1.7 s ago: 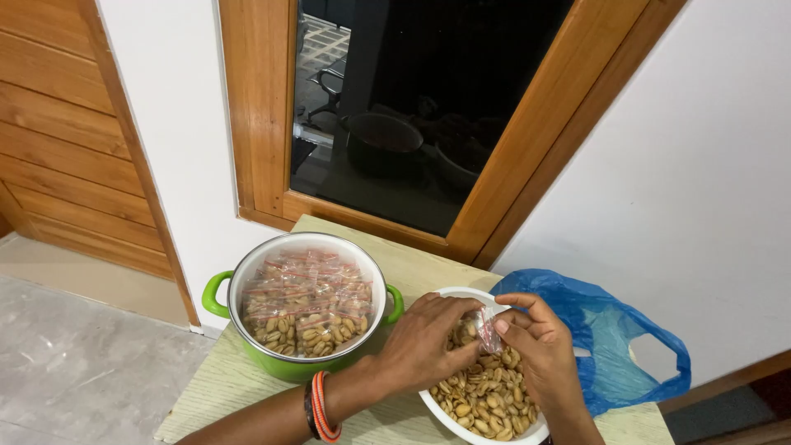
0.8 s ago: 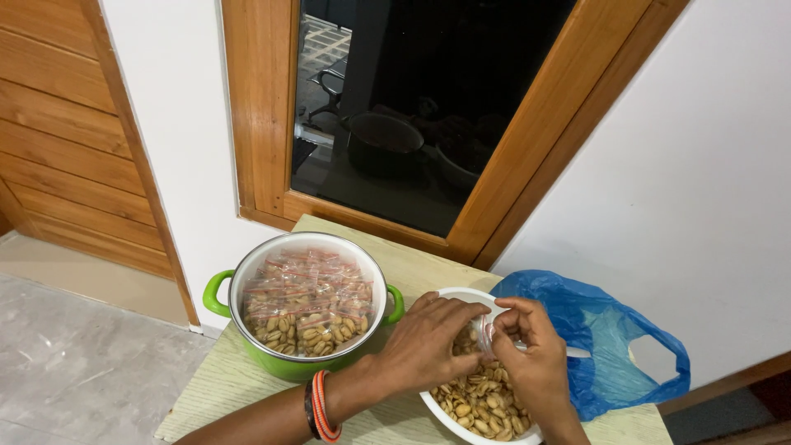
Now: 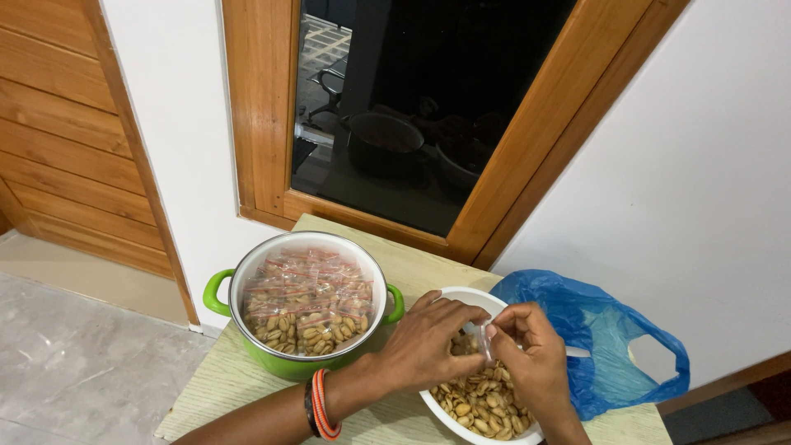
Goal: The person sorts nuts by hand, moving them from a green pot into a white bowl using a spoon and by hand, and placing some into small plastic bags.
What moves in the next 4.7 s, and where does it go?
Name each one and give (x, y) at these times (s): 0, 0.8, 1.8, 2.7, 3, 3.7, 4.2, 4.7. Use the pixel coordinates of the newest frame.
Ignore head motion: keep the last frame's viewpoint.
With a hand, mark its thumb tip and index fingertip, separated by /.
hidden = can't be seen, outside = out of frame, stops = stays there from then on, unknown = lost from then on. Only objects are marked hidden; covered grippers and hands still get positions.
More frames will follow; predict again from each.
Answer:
small clear bag of nuts: (475, 340) (473, 338) (454, 309) (457, 316) (459, 317) (468, 328) (462, 324) (460, 325)
metal spoon: (573, 352) (573, 352) (514, 337) (513, 329) (545, 318) (524, 301) (548, 312) (526, 338)
left hand: (492, 360)/(486, 321) (491, 364)/(487, 321) (480, 326)/(470, 278) (481, 335)/(473, 286) (482, 342)/(474, 287) stops
right hand: (489, 329)/(495, 325) (499, 337)/(478, 331) (549, 329)/(552, 323) (527, 300)/(514, 320) (565, 288)/(551, 308) (536, 272)/(520, 300) (578, 299)/(559, 307) (573, 317)/(564, 335)

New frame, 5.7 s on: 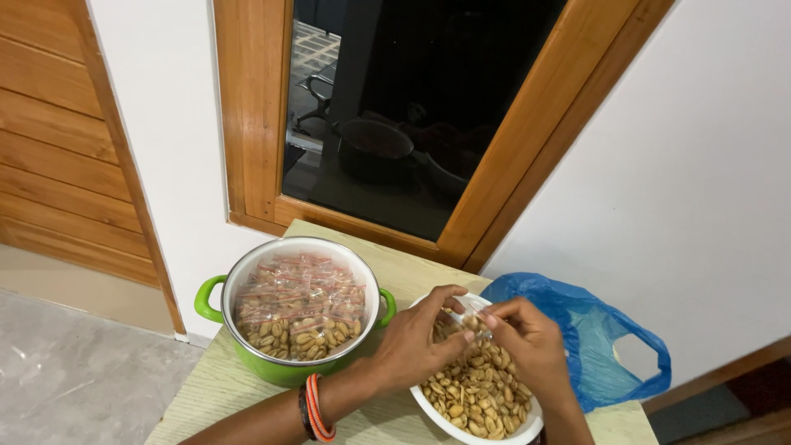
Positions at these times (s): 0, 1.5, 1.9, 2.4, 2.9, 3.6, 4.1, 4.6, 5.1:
left hand: (472, 334)/(466, 291) (464, 339)/(468, 297) (471, 343)/(465, 315) (470, 335)/(461, 313) (463, 332)/(463, 318) (465, 335)/(467, 309) (467, 334)/(461, 325) (469, 330)/(466, 330) (477, 346)/(471, 321)
right hand: (487, 318)/(485, 318) (490, 312)/(489, 312) (470, 333)/(483, 295) (468, 333)/(483, 287) (467, 333)/(481, 289) (483, 322)/(490, 291) (483, 322)/(482, 304) (479, 326)/(478, 315) (480, 328)/(482, 312)

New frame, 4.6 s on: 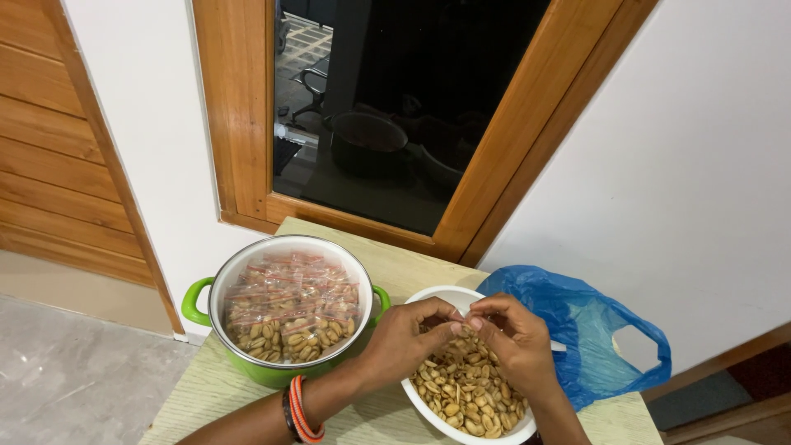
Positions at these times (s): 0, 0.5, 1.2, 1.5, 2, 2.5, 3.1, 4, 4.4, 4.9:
small clear bag of nuts: (460, 328) (458, 325) (457, 324) (460, 325) (463, 323) (460, 310) (460, 317) (297, 318) (278, 314) (274, 320)
left hand: (462, 325)/(460, 325) (471, 342)/(464, 315) (459, 330)/(457, 307) (462, 343)/(463, 307) (460, 328)/(461, 325) (453, 313)/(459, 308) (461, 321)/(462, 304) (296, 296)/(287, 311) (250, 328)/(259, 334) (255, 313)/(255, 329)
right hand: (473, 321)/(472, 310) (474, 322)/(476, 306) (474, 312)/(474, 316) (479, 308)/(478, 314) (482, 306)/(483, 314) (486, 306)/(480, 303) (476, 313)/(475, 313) (482, 304)/(472, 303) stops

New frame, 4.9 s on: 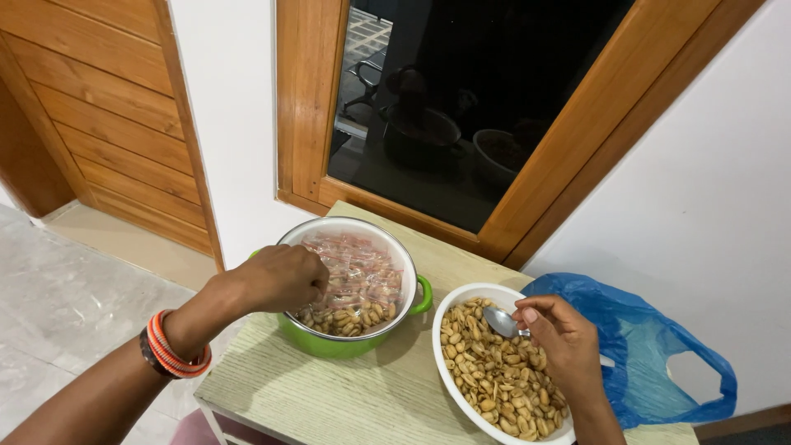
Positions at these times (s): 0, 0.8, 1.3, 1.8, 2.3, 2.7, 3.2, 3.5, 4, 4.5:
small clear zip bag: hidden hidden hidden hidden hidden hidden hidden hidden (604, 327) (591, 311)
left hand: (308, 288)/(306, 303) (362, 320)/(380, 267) (376, 293)/(385, 259) (518, 397)/(543, 356) (508, 406)/(511, 382) (497, 431)/(521, 388) (477, 441)/(495, 425) (479, 439)/(481, 423) outside/(485, 429) (535, 336)/(538, 298)
right hand: (528, 310)/(518, 305) (587, 299)/(579, 293) (619, 353)/(601, 344) (578, 340)/(575, 341) (561, 349)/(565, 350) (569, 350)/(575, 358) (592, 345)/(586, 346) (590, 350)/(581, 337) (624, 329)/(620, 322) (618, 318)/(618, 312)

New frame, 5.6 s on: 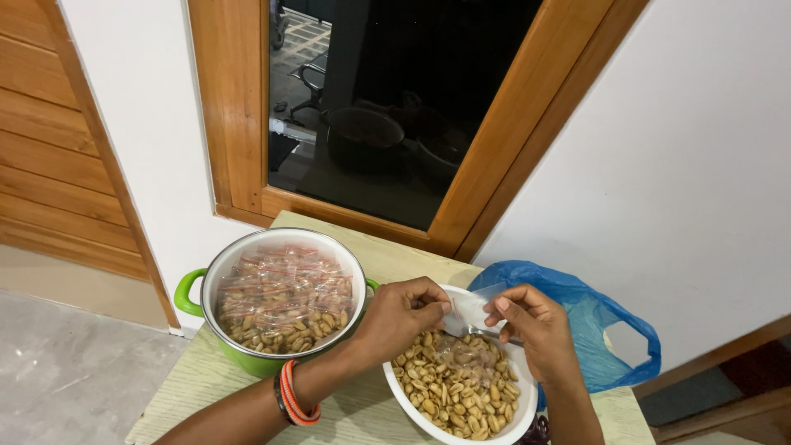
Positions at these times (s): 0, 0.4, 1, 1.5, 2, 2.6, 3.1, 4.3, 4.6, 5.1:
small clear zip bag: (470, 307) (459, 303) (458, 297) (458, 301) (444, 308) (450, 322) stops
small clear plastic bag: (471, 356) (471, 356) (555, 302) (556, 332) stops
left hand: (448, 305)/(448, 311) (431, 291)/(436, 297) (430, 291)/(432, 296) (431, 294)/(435, 297) (443, 297)/(440, 303) (448, 307)/(443, 313) (450, 310)/(445, 315) (456, 346)/(477, 304) (457, 342)/(472, 302) (467, 348)/(451, 326)
right hand: (499, 300)/(495, 306) (494, 313)/(492, 316) (565, 308)/(565, 285) (556, 302)/(563, 286) (433, 326)/(441, 314) (459, 317)/(443, 316) (457, 319)/(443, 318) (463, 314)/(462, 323) (457, 319)/(459, 315) (459, 323)/(460, 325)

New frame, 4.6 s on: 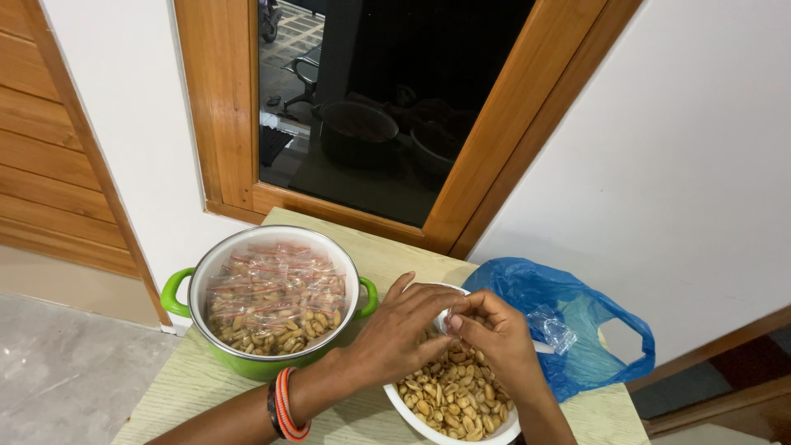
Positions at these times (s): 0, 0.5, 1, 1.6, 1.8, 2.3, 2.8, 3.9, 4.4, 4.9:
metal spoon: (541, 346) (541, 346) (541, 346) (541, 346) (541, 346) (541, 346) (541, 346) (541, 346) (541, 346) (493, 334)
small clear zip bag: (445, 320) (446, 318) (446, 318) (445, 318) (444, 317) (438, 313) (435, 312) (436, 316) (440, 314) (430, 308)
left hand: (452, 340)/(466, 300) (461, 346)/(445, 324) (439, 325)/(434, 327) (434, 323)/(433, 324) (434, 321)/(432, 322) (440, 311)/(440, 308) (442, 339)/(456, 291) (458, 336)/(458, 295) (452, 329)/(455, 291) (448, 319)/(445, 285)
right hand: (451, 317)/(454, 313) (453, 321)/(455, 323) (452, 321)/(454, 322) (459, 326)/(444, 312) (462, 327)/(441, 313) (438, 334)/(435, 327) (447, 324)/(440, 316) (462, 318)/(444, 331) (480, 306)/(461, 300) (505, 336)/(520, 331)

